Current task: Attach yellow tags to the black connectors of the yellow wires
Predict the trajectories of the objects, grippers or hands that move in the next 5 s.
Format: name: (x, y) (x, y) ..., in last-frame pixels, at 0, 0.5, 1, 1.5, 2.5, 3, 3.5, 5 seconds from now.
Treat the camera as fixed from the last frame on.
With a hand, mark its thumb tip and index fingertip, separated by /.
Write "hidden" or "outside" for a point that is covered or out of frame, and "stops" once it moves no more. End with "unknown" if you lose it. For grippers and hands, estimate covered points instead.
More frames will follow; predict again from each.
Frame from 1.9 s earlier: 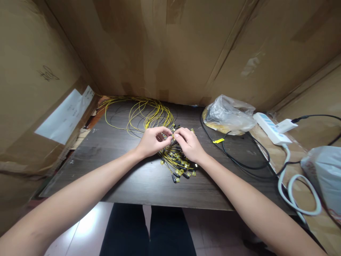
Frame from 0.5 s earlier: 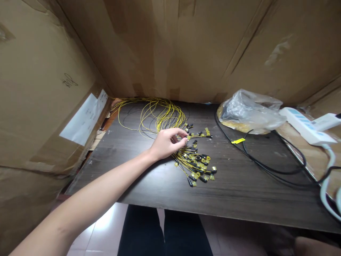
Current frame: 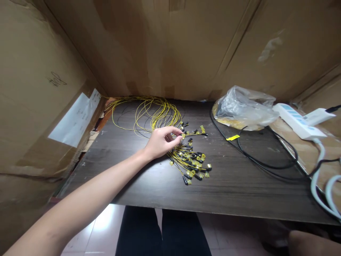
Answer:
yellow wire with black connector: (182, 136) (182, 135) (181, 132) (181, 133) (181, 132) (181, 133) (180, 133) (177, 131)
left hand: (181, 138)/(182, 136) (181, 137)/(182, 136) (180, 134)/(181, 133) (179, 135)/(181, 133) (179, 135)/(180, 133) (179, 136)/(180, 134) (179, 135)/(179, 133) (177, 135)/(181, 125)

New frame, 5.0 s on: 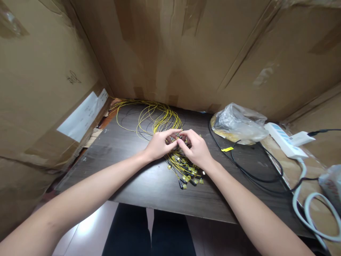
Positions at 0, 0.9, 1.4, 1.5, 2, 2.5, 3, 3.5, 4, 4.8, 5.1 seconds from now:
yellow wire with black connector: (177, 137) (179, 137) (178, 136) (177, 133) (171, 127) hidden hidden hidden hidden hidden hidden
left hand: (177, 141)/(182, 132) (177, 140)/(180, 131) (178, 139)/(182, 130) (176, 137)/(180, 130) (171, 130)/(173, 125) (178, 140)/(179, 132) (185, 160)/(183, 155) (178, 151)/(180, 153) (179, 151)/(182, 153) (176, 148)/(182, 147) (175, 148)/(181, 147)
right hand: (179, 140)/(178, 138) (180, 140)/(177, 139) (184, 135)/(179, 135) (192, 130)/(186, 129) (196, 139)/(194, 144) (195, 155)/(192, 156) (193, 160)/(191, 158) (192, 155)/(193, 153) (194, 159)/(191, 159) (193, 158)/(188, 159) (193, 158)/(187, 158)

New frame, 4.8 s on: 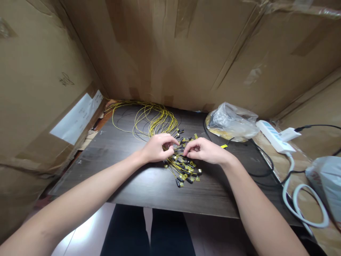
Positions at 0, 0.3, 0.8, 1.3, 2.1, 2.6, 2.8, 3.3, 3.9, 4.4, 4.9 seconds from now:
yellow wire with black connector: hidden hidden hidden (179, 145) (170, 134) (177, 139) (178, 136) (177, 137) stops
left hand: (172, 148)/(178, 147) (171, 147)/(177, 147) (171, 148)/(177, 148) (180, 149)/(180, 142) (172, 132)/(172, 127) (175, 141)/(181, 138) (175, 140)/(179, 133) (176, 139)/(177, 132) (175, 140)/(177, 134) (176, 139)/(177, 135) (175, 139)/(177, 137)
right hand: (188, 156)/(184, 158) (189, 157)/(183, 157) (186, 158)/(183, 157) (178, 146)/(179, 147) (203, 134)/(200, 135) (192, 133)/(190, 133) (181, 137)/(179, 136) (180, 138)/(176, 137) stops

